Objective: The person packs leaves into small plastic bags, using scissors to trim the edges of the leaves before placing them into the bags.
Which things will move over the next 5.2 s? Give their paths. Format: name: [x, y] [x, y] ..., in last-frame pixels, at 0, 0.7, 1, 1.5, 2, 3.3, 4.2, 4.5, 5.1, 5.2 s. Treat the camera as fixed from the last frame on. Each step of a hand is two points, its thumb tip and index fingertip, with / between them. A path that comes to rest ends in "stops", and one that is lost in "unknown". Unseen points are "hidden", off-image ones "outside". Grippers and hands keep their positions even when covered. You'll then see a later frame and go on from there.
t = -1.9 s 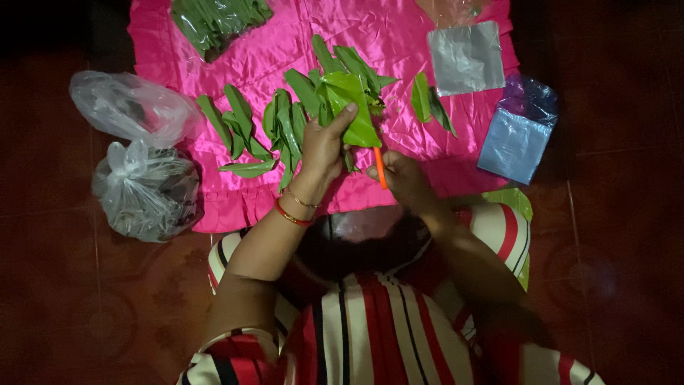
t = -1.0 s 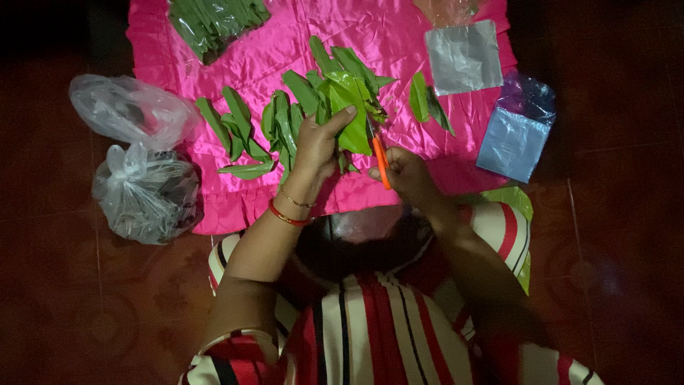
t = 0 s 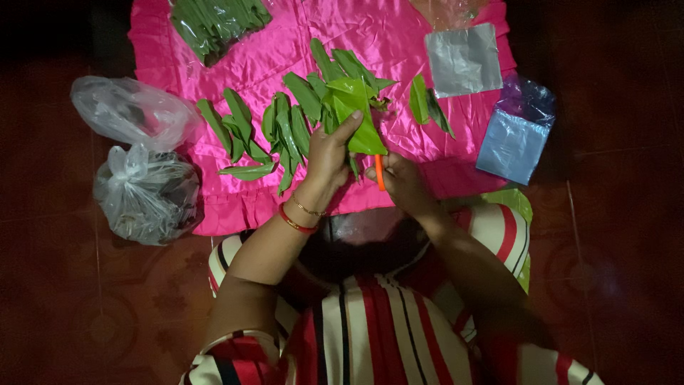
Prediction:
orange-handled scissors: [378, 163] [396, 118] [393, 116] [389, 117] [408, 108] [364, 126] [364, 117] [384, 111] [372, 119] [376, 118]
bunch of green leaves: [352, 115] [352, 114] [295, 121] [278, 112] [311, 67] [367, 161] [368, 162] [314, 140] [351, 164] [347, 158]
left hand: [358, 116]/[357, 110] [345, 119]/[347, 108] [294, 119]/[307, 102] [279, 91]/[283, 89] [328, 77]/[317, 78] [375, 166]/[372, 150] [364, 170]/[370, 148] [330, 135]/[333, 129] [362, 159]/[364, 155] [357, 153]/[355, 153]
right hand: [370, 172]/[375, 177] [389, 150]/[396, 159] [397, 143]/[414, 144] [392, 142]/[407, 143] [394, 137]/[411, 134] [391, 143]/[385, 154] [396, 142]/[391, 147] [395, 143]/[391, 146] [380, 151]/[374, 154] [379, 149]/[382, 156]

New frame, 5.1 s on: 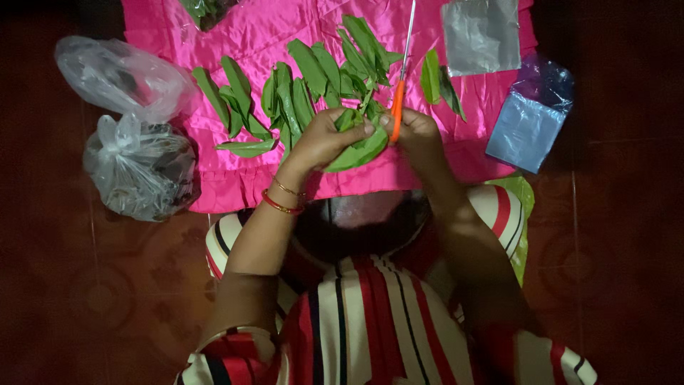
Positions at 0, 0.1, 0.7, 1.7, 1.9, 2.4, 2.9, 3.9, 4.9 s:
orange-handled scissors: [401, 86] [402, 83] [365, 119] [367, 125] [372, 123] [416, 86] [404, 89] stops
bunch of green leaves: [356, 134] [352, 126] [326, 105] [334, 112] [334, 111] [261, 93] [220, 88] [223, 90] [260, 99]
narrow curled green leaf: hidden hidden hidden hidden hidden [363, 37] [363, 37] [350, 21] [368, 28]
broad dark green leaf: hidden hidden hidden hidden hidden hidden hidden [351, 62] [317, 75]
left hand: [369, 129]/[370, 125] [363, 122]/[360, 121] [341, 106]/[329, 106] [345, 118]/[334, 115] [345, 118]/[332, 117] [273, 79]/[272, 83] [228, 73]/[227, 71] [232, 75]/[231, 76] [256, 77]/[257, 78]
right hand: [387, 121]/[381, 123] [386, 118]/[388, 126] [366, 154]/[387, 143] [371, 159]/[392, 153] [374, 156]/[393, 162] [425, 110]/[433, 104] [366, 86]/[382, 83] [363, 38]/[370, 35] [327, 82]/[330, 78]

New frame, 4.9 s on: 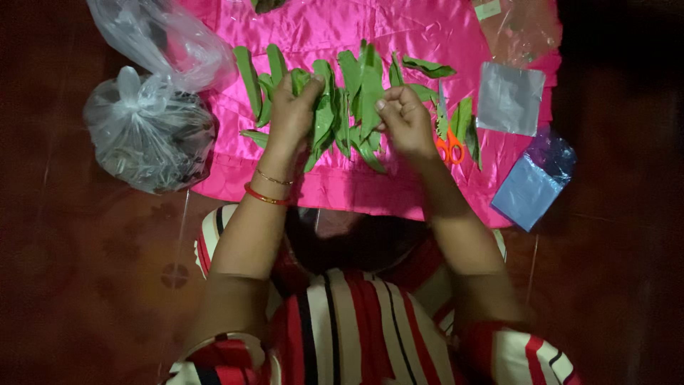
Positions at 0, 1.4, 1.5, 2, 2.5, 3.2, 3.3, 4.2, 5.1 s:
bunch of green leaves: [314, 102] [337, 117] [339, 116] [332, 113] hidden hidden hidden hidden hidden
broad dark green leaf: [370, 94] [369, 105] [381, 98] [365, 112] [368, 100] [376, 102] [376, 102] [370, 115] [371, 118]
left hand: [319, 79]/[317, 80] [324, 76]/[348, 81] [324, 82]/[346, 83] [325, 88]/[346, 80] [363, 109]/[366, 102] [362, 110]/[366, 109] [359, 106]/[362, 107] [363, 114]/[361, 109] [366, 114]/[365, 114]
right hand: [380, 104]/[382, 101] [381, 114]/[385, 98] [389, 104]/[392, 92] [382, 114]/[400, 87] [378, 115]/[382, 100] [390, 104]/[382, 104] [395, 102]/[387, 103] [378, 112]/[385, 103] [378, 115]/[382, 112]

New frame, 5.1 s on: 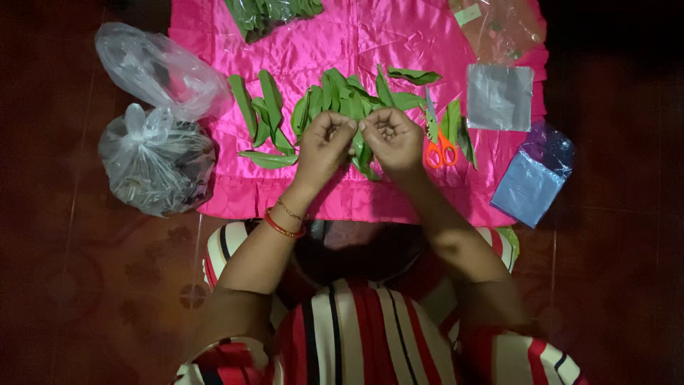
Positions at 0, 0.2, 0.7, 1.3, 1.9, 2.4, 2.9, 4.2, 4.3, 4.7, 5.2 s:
broad dark green leaf: [358, 128] [361, 131] [355, 128] [358, 128] [355, 126] [356, 128] [352, 135] [314, 117] [315, 117] [318, 121] [338, 134]
long green leaf: hidden hidden hidden hidden hidden hidden hidden [337, 94] [336, 94] [325, 104] [353, 121]
left hand: [352, 125]/[351, 125] [354, 127]/[349, 133] [352, 125]/[346, 134] [355, 129]/[349, 124] [356, 132]/[347, 121] [359, 134]/[352, 120] [347, 122]/[344, 109] [331, 114]/[317, 101] [337, 114]/[327, 103] [343, 115]/[336, 96] [368, 151]/[367, 119]
right hand: [364, 125]/[368, 122] [370, 120]/[376, 121] [358, 135]/[360, 116] [364, 134]/[358, 112] [369, 128]/[363, 111] [363, 131]/[361, 110] [351, 144]/[356, 126] [384, 111]/[386, 111] [382, 116]/[385, 114] [357, 138]/[363, 134] [366, 132]/[364, 131]

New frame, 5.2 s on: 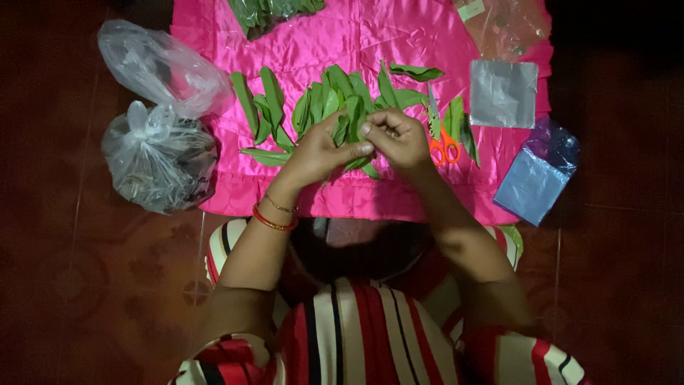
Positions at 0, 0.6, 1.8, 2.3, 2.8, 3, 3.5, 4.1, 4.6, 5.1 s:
broad dark green leaf: [340, 130] [337, 132] [324, 126] [322, 127] [322, 126] [323, 126] [324, 126] hidden hidden [312, 115]
long green leaf: [355, 118] [366, 117] [358, 134] [351, 147] [349, 144] [351, 144] [351, 136] hidden hidden hidden
left hand: [370, 148]/[369, 116] [362, 130]/[351, 127] [353, 122]/[348, 126] [345, 120]/[340, 129] [347, 117]/[348, 122] [350, 118]/[353, 124] [347, 115]/[346, 112] [323, 113]/[342, 129] [265, 86]/[282, 118] [325, 117]/[318, 117]
right hand: [368, 129]/[367, 128] [372, 120]/[381, 122] [363, 130]/[368, 121] [350, 144]/[356, 116] [354, 142]/[360, 113] [360, 132]/[360, 111] [351, 142]/[348, 134] [345, 161]/[336, 140] [369, 117]/[368, 107] [362, 120]/[362, 113]

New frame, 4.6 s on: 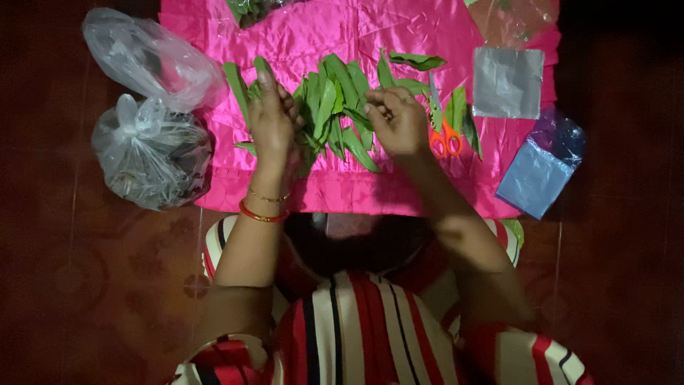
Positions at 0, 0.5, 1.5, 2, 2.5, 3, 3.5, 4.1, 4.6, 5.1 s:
broad dark green leaf: hidden [308, 104] [332, 115] [339, 124] [324, 110] [320, 110] [325, 110] [328, 112] [331, 116] [337, 118]
light yellow-green leaf: [332, 98] [330, 93] [360, 105] [360, 108] [363, 110] [356, 98] [355, 97] [356, 97] [353, 98] [359, 102]
left hand: [258, 74]/[277, 107] [322, 106]/[314, 106] [354, 117]/[350, 111] [353, 130]/[347, 115] [348, 109]/[351, 110] [349, 109]/[347, 103] [346, 109]/[343, 101] [352, 108]/[347, 103] [349, 114]/[344, 106] [356, 116]/[345, 115]

